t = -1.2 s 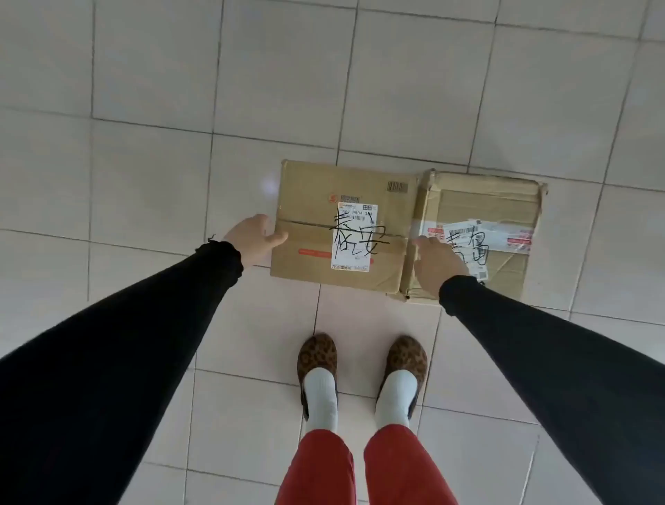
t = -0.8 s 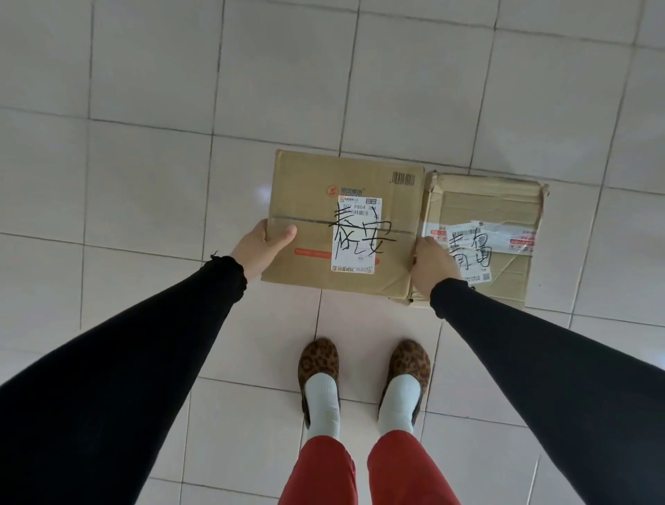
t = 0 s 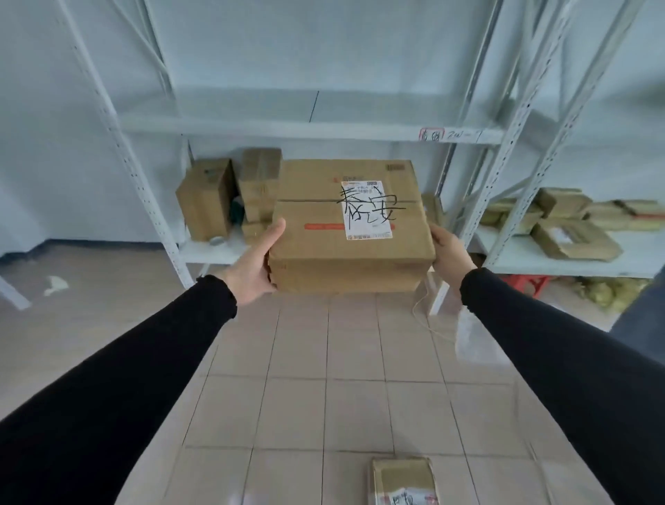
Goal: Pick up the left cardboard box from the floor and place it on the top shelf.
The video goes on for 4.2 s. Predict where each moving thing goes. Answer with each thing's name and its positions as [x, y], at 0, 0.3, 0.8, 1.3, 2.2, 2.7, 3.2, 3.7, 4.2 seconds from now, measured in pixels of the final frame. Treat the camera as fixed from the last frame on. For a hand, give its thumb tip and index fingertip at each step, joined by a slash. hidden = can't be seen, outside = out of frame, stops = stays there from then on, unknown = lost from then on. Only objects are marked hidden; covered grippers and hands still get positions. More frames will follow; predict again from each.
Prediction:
brown cardboard box with red stripe and white label: [351, 221] [379, 122] outside outside outside outside outside outside outside
left hand: [285, 221]/[300, 229] [316, 113]/[325, 127] outside outside outside outside outside outside outside
right hand: [421, 236]/[407, 226] [454, 142]/[439, 127] [426, 11]/[422, 21] outside outside outside outside outside outside

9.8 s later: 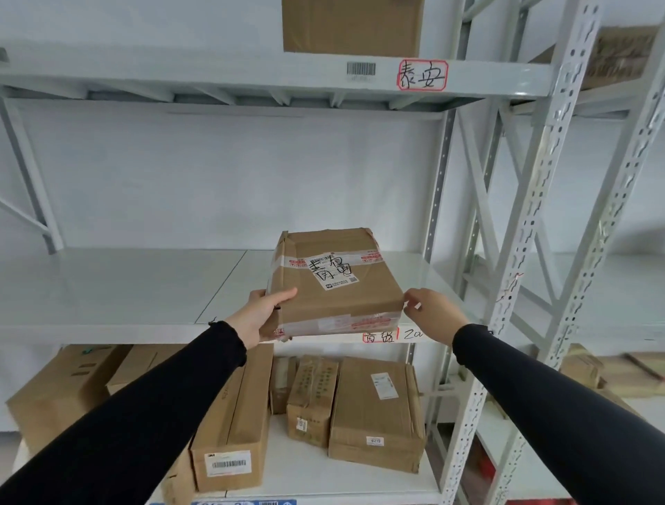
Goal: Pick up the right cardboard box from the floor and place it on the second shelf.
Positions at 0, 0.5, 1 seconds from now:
left hand: [302, 289]/[280, 297] [315, 285]/[310, 297] [312, 294]/[296, 278]
right hand: [409, 306]/[402, 303] [404, 299]/[399, 303] [387, 320]/[391, 303]

